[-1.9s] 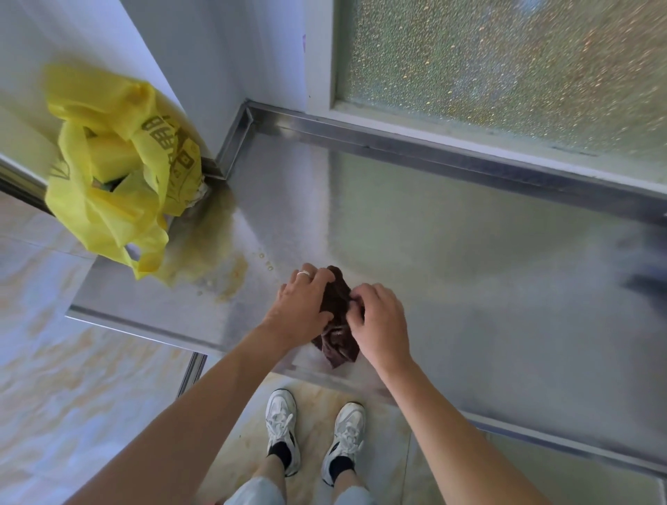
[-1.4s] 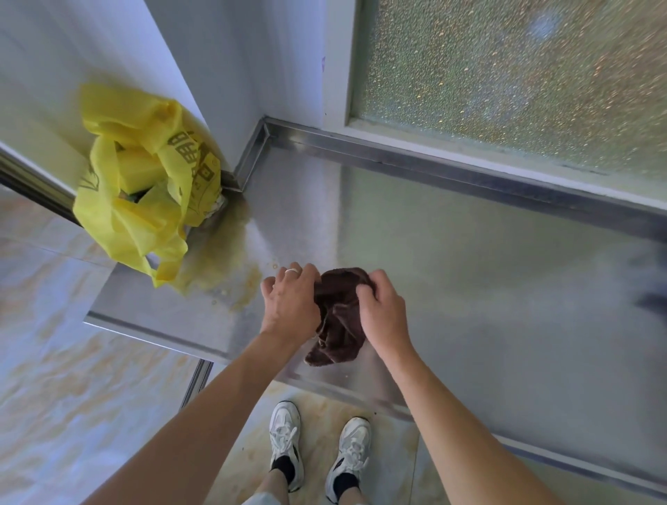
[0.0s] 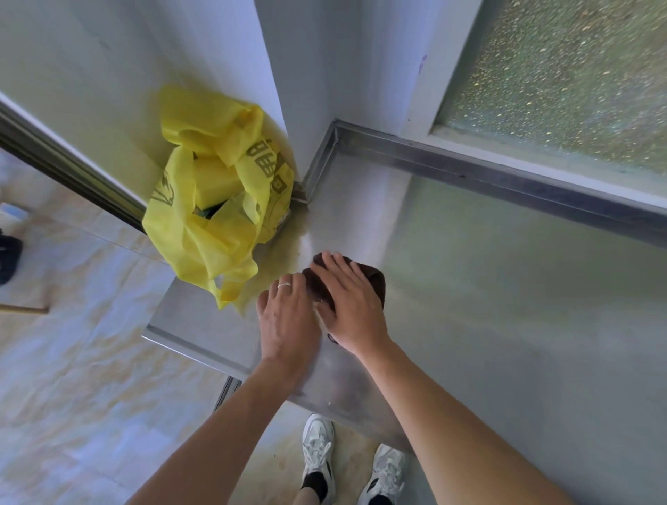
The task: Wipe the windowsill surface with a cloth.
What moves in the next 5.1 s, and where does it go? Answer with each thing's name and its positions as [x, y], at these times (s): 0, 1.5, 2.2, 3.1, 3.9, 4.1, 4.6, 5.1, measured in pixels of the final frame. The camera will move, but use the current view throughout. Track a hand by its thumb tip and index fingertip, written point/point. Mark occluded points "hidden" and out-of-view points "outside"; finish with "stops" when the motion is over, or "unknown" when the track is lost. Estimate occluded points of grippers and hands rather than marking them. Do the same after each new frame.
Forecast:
dark brown cloth: [346, 291] [335, 293] [459, 356] [309, 320] [301, 345] [336, 359] [489, 401] [642, 473]
left hand: [301, 304]/[304, 296] [283, 303]/[291, 280] [373, 357]/[378, 340] [270, 325]/[267, 312] [249, 324]/[255, 318] [289, 335]/[293, 328] [416, 375]/[420, 368] [550, 449]/[549, 422]
right hand: [319, 292]/[317, 264] [317, 299]/[320, 265] [442, 358]/[446, 319] [282, 322]/[295, 286] [273, 343]/[277, 314] [306, 358]/[314, 326] [469, 404]/[474, 360] [631, 468]/[629, 428]

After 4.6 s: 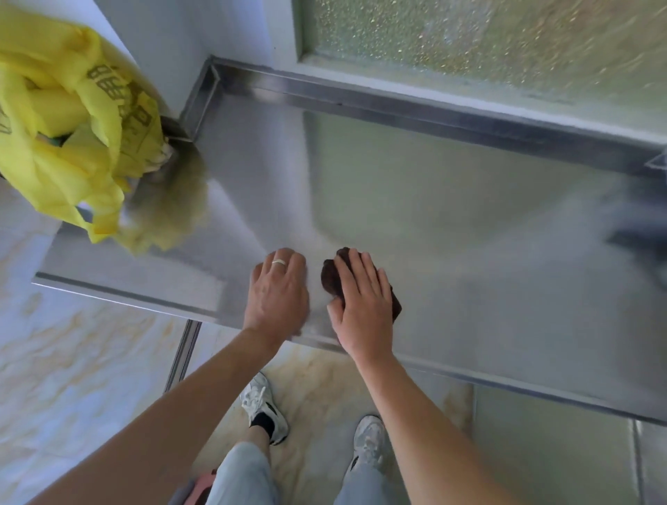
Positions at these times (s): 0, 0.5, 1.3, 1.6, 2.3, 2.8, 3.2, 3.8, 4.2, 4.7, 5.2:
dark brown cloth: [359, 287] [478, 323] [484, 339] [406, 312] [292, 238] [198, 259] [143, 259] [268, 302] [422, 334] [562, 346] [484, 356]
left hand: [295, 276]/[298, 270] [407, 316]/[407, 297] [397, 316]/[407, 301] [361, 292]/[373, 281] [230, 274]/[232, 255] [147, 260]/[144, 256] [108, 271]/[108, 261] [224, 305]/[232, 296] [348, 318]/[349, 312] [382, 351]/[365, 300] [403, 321]/[404, 308]
right hand: [343, 293]/[344, 257] [471, 321]/[468, 290] [458, 338]/[474, 299] [380, 316]/[374, 283] [284, 243]/[276, 216] [208, 252]/[176, 232] [138, 264]/[107, 255] [252, 309]/[231, 303] [432, 350]/[407, 322] [557, 348]/[572, 323] [500, 359]/[485, 328]

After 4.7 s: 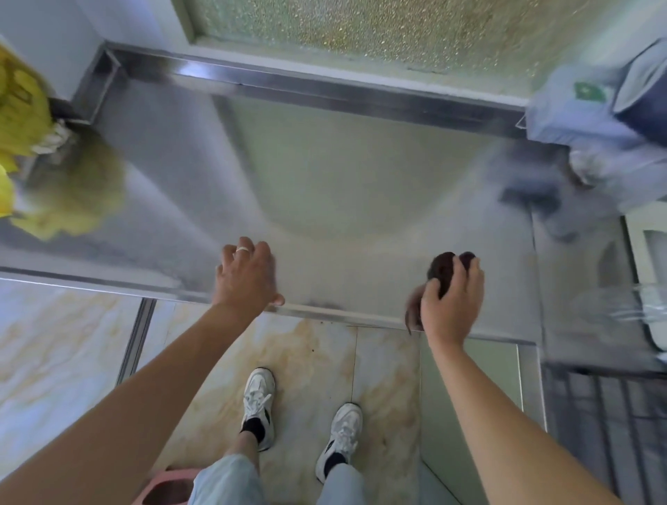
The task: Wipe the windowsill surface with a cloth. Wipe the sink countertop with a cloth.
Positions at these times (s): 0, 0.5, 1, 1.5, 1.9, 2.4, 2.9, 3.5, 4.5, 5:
dark brown cloth: [442, 285] [363, 295] [499, 313] [397, 298] [401, 370] outside outside outside outside outside
left hand: [279, 304]/[262, 259] [295, 273]/[297, 262] [366, 308]/[368, 274] [365, 307]/[368, 277] [340, 324]/[353, 312] [401, 432]/[419, 428] outside outside outside outside
right hand: [436, 287]/[451, 265] [376, 295]/[364, 270] [497, 328]/[509, 296] [397, 310]/[390, 276] [409, 364]/[389, 344] outside outside outside outside outside

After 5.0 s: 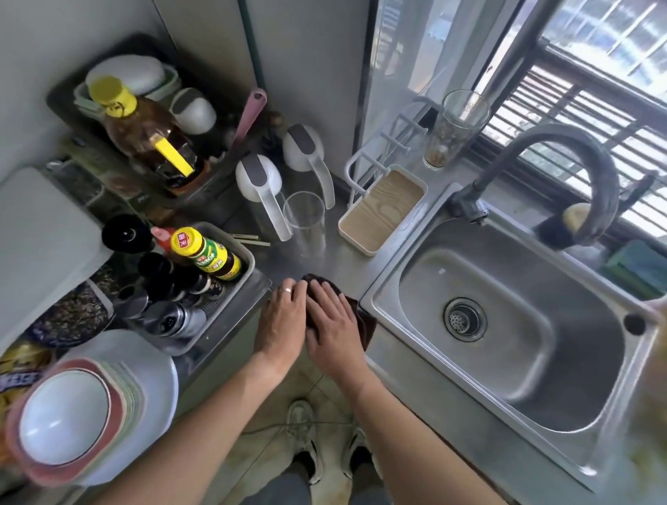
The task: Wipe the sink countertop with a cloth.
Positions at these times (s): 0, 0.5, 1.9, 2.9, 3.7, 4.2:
dark brown cloth: [333, 310] [384, 354] [554, 493] outside [651, 477] [660, 496]
left hand: [296, 311]/[303, 290] [330, 339]/[347, 325] [524, 450]/[534, 444] [545, 478]/[571, 473] [611, 462]/[628, 446] [607, 453]/[633, 437]
right hand: [310, 324]/[304, 286] [368, 373]/[362, 328] outside/[528, 469] outside/[610, 503] [626, 458]/[643, 431] [626, 477]/[648, 449]

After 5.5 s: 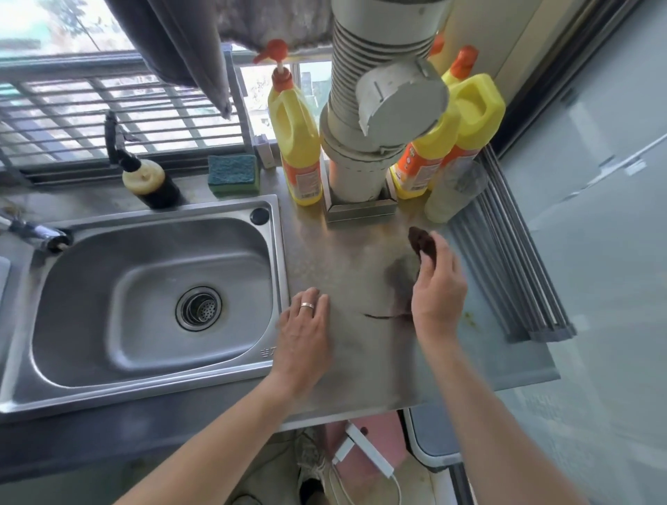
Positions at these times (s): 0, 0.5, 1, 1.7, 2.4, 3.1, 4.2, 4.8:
dark brown cloth: [423, 267] [431, 281] [399, 304] [393, 254] [464, 304] [444, 327] [490, 340] [465, 275]
left hand: [316, 335]/[325, 307] [354, 322]/[365, 270] [361, 325]/[358, 265] [359, 327]/[352, 262] [366, 343]/[364, 290] [392, 354]/[414, 310] [377, 342]/[384, 314] [337, 322]/[339, 292]
right hand: [430, 256]/[438, 239] [407, 270]/[427, 248] [380, 303]/[378, 277] [369, 256]/[372, 231] [459, 298]/[472, 277] [461, 326]/[453, 300] [476, 342]/[493, 315] [468, 286]/[481, 260]

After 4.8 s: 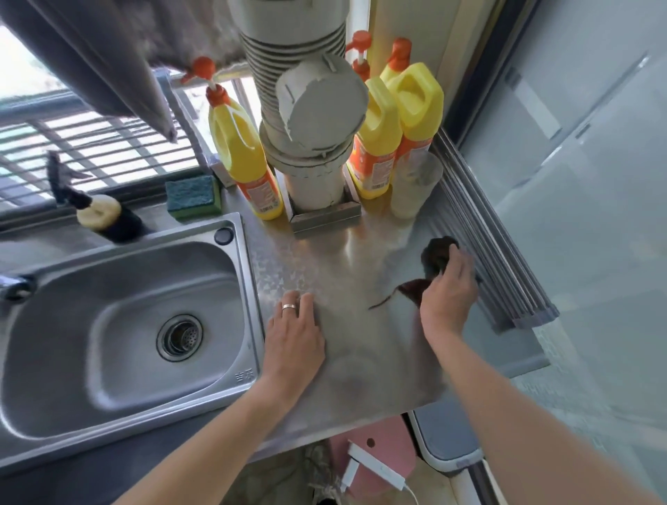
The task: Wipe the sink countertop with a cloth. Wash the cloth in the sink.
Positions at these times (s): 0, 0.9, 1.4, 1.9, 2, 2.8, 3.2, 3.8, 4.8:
dark brown cloth: [439, 269] [275, 279] [309, 346] [473, 342] [460, 343] [257, 417] [132, 463] [25, 480] [104, 331]
left hand: [309, 335]/[309, 304] [260, 334]/[254, 307] [288, 373]/[291, 345] [293, 396]/[298, 366] [285, 397]/[291, 367] [169, 447]/[176, 407] [92, 480]/[85, 450] outside [22, 283]/[34, 281]
right hand: [443, 279]/[453, 251] [267, 288]/[261, 265] [300, 358]/[295, 329] [463, 345]/[470, 317] [442, 350]/[451, 320] [244, 439]/[247, 397] [122, 488]/[114, 447] [28, 441]/[24, 443] [94, 300]/[102, 308]

